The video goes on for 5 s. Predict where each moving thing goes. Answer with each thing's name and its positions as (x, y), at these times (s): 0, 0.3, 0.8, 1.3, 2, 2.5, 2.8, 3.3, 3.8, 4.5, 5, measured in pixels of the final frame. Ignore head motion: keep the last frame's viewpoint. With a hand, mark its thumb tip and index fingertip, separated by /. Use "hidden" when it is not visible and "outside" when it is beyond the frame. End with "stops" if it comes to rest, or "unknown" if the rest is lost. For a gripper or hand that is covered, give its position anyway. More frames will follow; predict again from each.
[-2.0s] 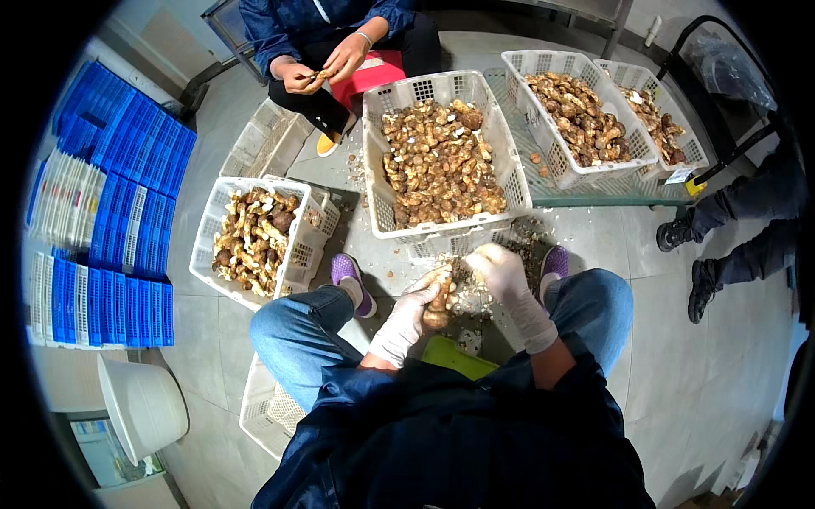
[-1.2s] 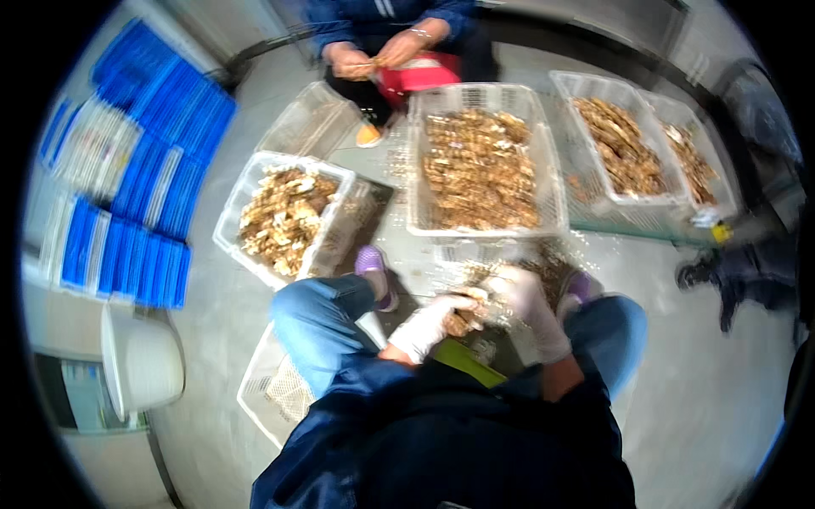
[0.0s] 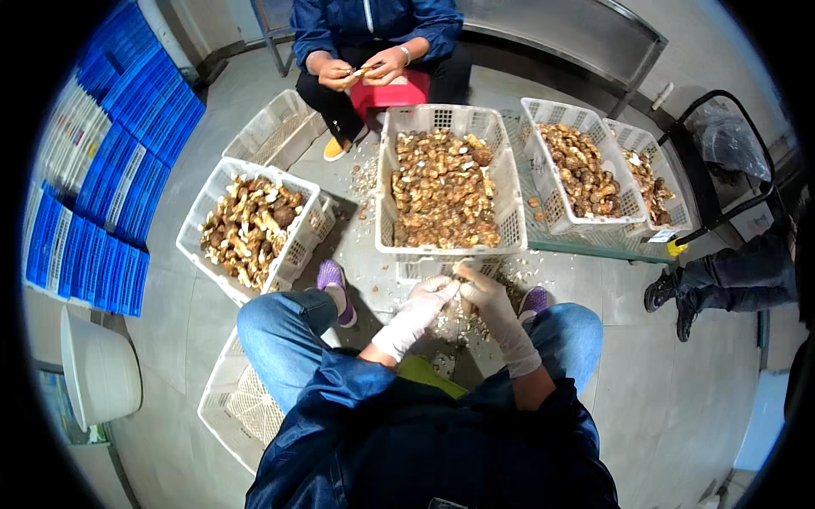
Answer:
small metal knife: (456, 276) (466, 268) (491, 260) (492, 249) (473, 294) (481, 286) (461, 287) (459, 291) (446, 299) (466, 288) (476, 288)
brown mushroom: hidden hidden hidden (453, 255) (444, 312) (443, 301) (439, 306) (442, 310) (439, 318) stops
left hand: (454, 279)/(458, 295) (442, 273)/(442, 282) (460, 228)/(443, 230) (457, 244)/(458, 231) (452, 321)/(455, 311) (449, 306)/(454, 301) (448, 308)/(454, 307) (444, 309)/(452, 308) (439, 305)/(450, 308) (437, 299)/(446, 304) (433, 302)/(435, 312)
right hand: (464, 286)/(458, 270) (476, 274)/(473, 273) (502, 267)/(501, 271) (505, 255)/(507, 255) (477, 296)/(477, 295) (477, 287)/(477, 288) (472, 291)/(471, 291) (470, 291)/(470, 292) (459, 295)/(458, 297) (470, 291)/(472, 297) (473, 290)/(472, 291)

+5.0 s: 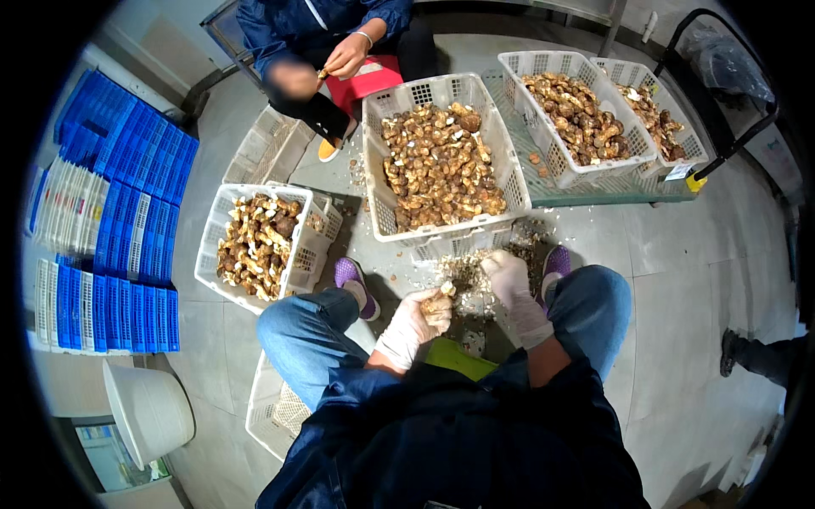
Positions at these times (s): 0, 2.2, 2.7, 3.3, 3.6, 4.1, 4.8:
small metal knife: (478, 263) (461, 265) (442, 281) (472, 259) (438, 278) (447, 279) (461, 264)
brown mushroom: (437, 303) (445, 286) (434, 311) (442, 305) (433, 305) (440, 304) (427, 311)
left hand: (435, 287)/(438, 297) (452, 285)/(455, 279) (442, 303)/(447, 289) (450, 299)/(454, 283) (433, 291)/(444, 283) (441, 290)/(450, 282) (430, 294)/(443, 287)
right hand: (474, 266)/(475, 267) (471, 264)/(469, 260) (458, 276)/(451, 277) (479, 252)/(479, 255) (454, 273)/(454, 277) (460, 269)/(462, 275) (466, 259)/(469, 260)

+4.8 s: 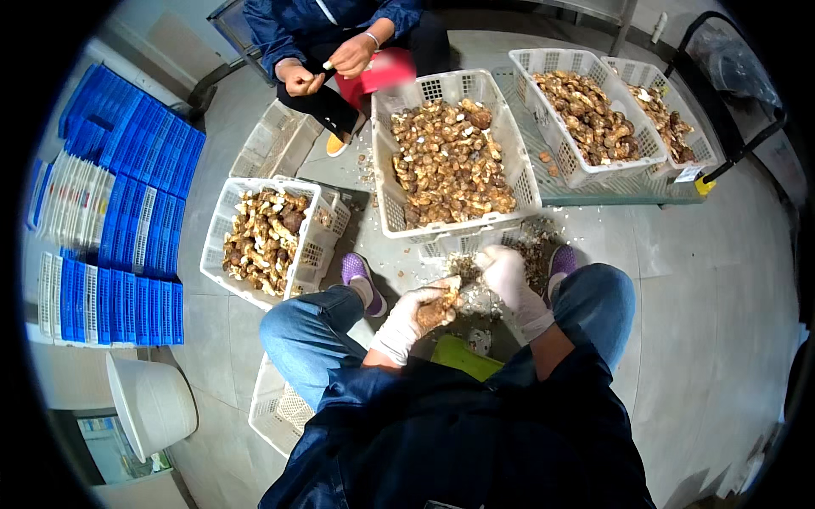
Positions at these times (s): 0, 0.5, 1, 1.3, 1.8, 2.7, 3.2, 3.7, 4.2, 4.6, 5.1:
small metal knife: (472, 260) (499, 255) (532, 249) (542, 247) (463, 271) (462, 279) (490, 265) (478, 270) (465, 276) (473, 269) (468, 278)
brown mushroom: (437, 307) (275, 240) hidden hidden hidden hidden hidden hidden hidden hidden hidden
brown mushroom: hidden hidden hidden (466, 165) (430, 254) (461, 296) (460, 307) (457, 290) (462, 298) stops
left hand: (440, 290)/(454, 282) (269, 234)/(281, 227) (484, 164)/(468, 159) (470, 169)/(457, 166) (434, 252)/(435, 240) (472, 299)/(471, 297) (471, 303)/(477, 298) (467, 293)/(471, 281) stops
right hand: (478, 255)/(481, 256) (521, 224)/(515, 225) (542, 241)/(537, 245) (550, 239)/(545, 245) (478, 260)/(467, 264) (475, 271)/(477, 273) (498, 264)/(501, 263) (488, 276)/(485, 269) (475, 271)/(478, 272) (479, 275)/(480, 270) (484, 269)/(482, 266)

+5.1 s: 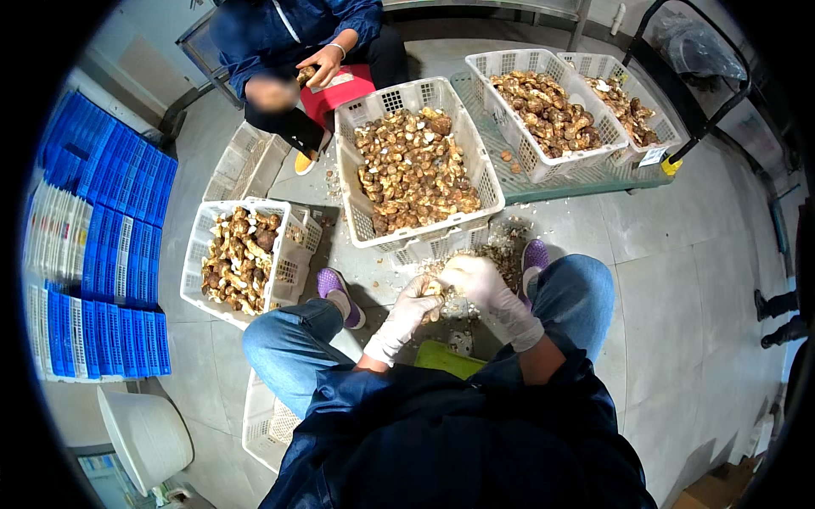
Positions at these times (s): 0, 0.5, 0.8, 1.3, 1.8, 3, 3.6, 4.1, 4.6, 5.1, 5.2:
small metal knife: (438, 279) (440, 272) (441, 268) (441, 269) (451, 266) (431, 276) (440, 262) (447, 250) (472, 241) (489, 204) (469, 215)
brown mushroom: (432, 298) (431, 287) (431, 281) (425, 286) (431, 293) (428, 299) (399, 281) hidden hidden hidden hidden
brown mushroom: hidden hidden hidden hidden hidden hidden hidden hidden (389, 182) (408, 202) (421, 234)
left hand: (439, 298)/(441, 287) (437, 298)/(438, 282) (438, 286)/(440, 271) (433, 291)/(436, 273) (434, 296)/(433, 277) (423, 282)/(435, 277) (399, 275)/(400, 266) (270, 240)/(280, 235) (404, 194)/(391, 177) (416, 202)/(417, 193) (416, 227)/(423, 216)
right hand: (453, 269)/(451, 266) (429, 274)/(422, 268) (451, 264)/(452, 263) (447, 265)/(448, 265) (452, 264)/(455, 266) (440, 271)/(438, 270) (456, 268)/(460, 269) (457, 253)/(454, 245) (489, 255)/(477, 236) (498, 209)/(499, 206) (480, 216)/(480, 214)

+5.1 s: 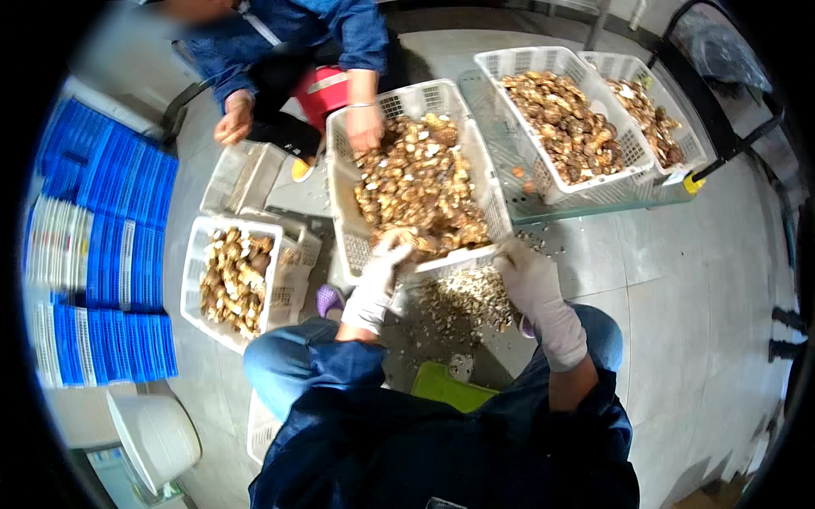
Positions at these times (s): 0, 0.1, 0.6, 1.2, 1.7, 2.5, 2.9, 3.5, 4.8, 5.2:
small metal knife: (492, 251) (468, 265) (419, 334) (424, 327) (423, 326) (454, 313) (447, 316) hidden (464, 264) (454, 269)
brown mushroom: (401, 244) (415, 282) (422, 345) (421, 338) (421, 334) (424, 346) (425, 351) (405, 349) hidden hidden
left hand: (410, 245)/(412, 233) (409, 276)/(418, 260) (430, 350)/(430, 333) (426, 340)/(427, 327) (429, 335)/(427, 319) (416, 332)/(428, 332) (421, 335)/(435, 335) (406, 335)/(420, 334) (397, 231)/(399, 230) (374, 269)/(373, 254)
right hand: (501, 258)/(503, 253) (480, 269)/(481, 263) (428, 333)/(431, 328) (441, 318)/(445, 321) (436, 320)/(440, 321) (453, 312)/(457, 313) (443, 321)/(445, 318) (441, 317)/(444, 323) (467, 273)/(468, 261) (459, 279)/(466, 275)

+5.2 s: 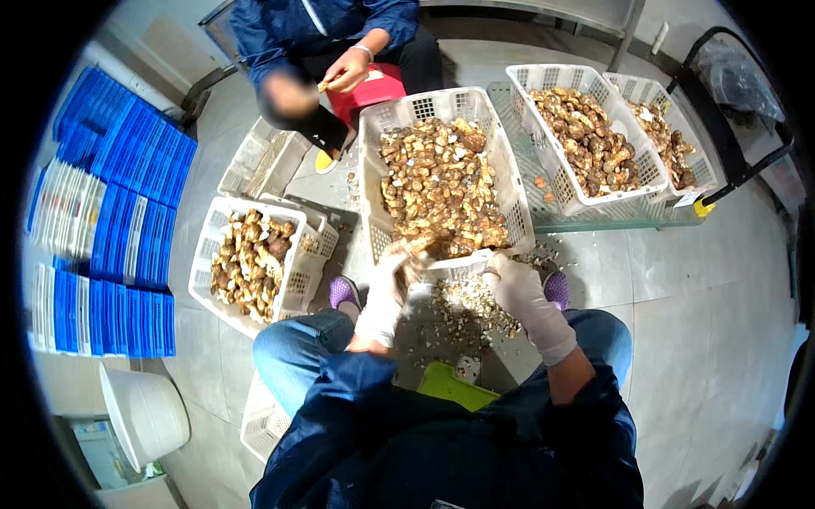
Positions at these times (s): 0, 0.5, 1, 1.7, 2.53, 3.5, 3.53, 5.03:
small metal knife: (483, 265) (475, 300) (490, 290) (472, 302) (468, 305) hidden hidden (499, 251)
brown mushroom: (407, 255) (438, 320) (447, 330) (441, 335) (440, 339) hidden hidden hidden
left hand: (405, 255)/(405, 241) (444, 326)/(444, 303) (441, 319)/(455, 317) (439, 326)/(448, 321) (435, 326)/(446, 325) (433, 320)/(447, 319) (433, 320)/(446, 321) (433, 223)/(438, 220)
right hand: (487, 274)/(493, 272) (471, 302)/(472, 300) (497, 284)/(499, 285) (477, 299)/(480, 300) (464, 303)/(467, 305) (464, 305)/(468, 309) (466, 303)/(470, 306) (505, 254)/(512, 257)

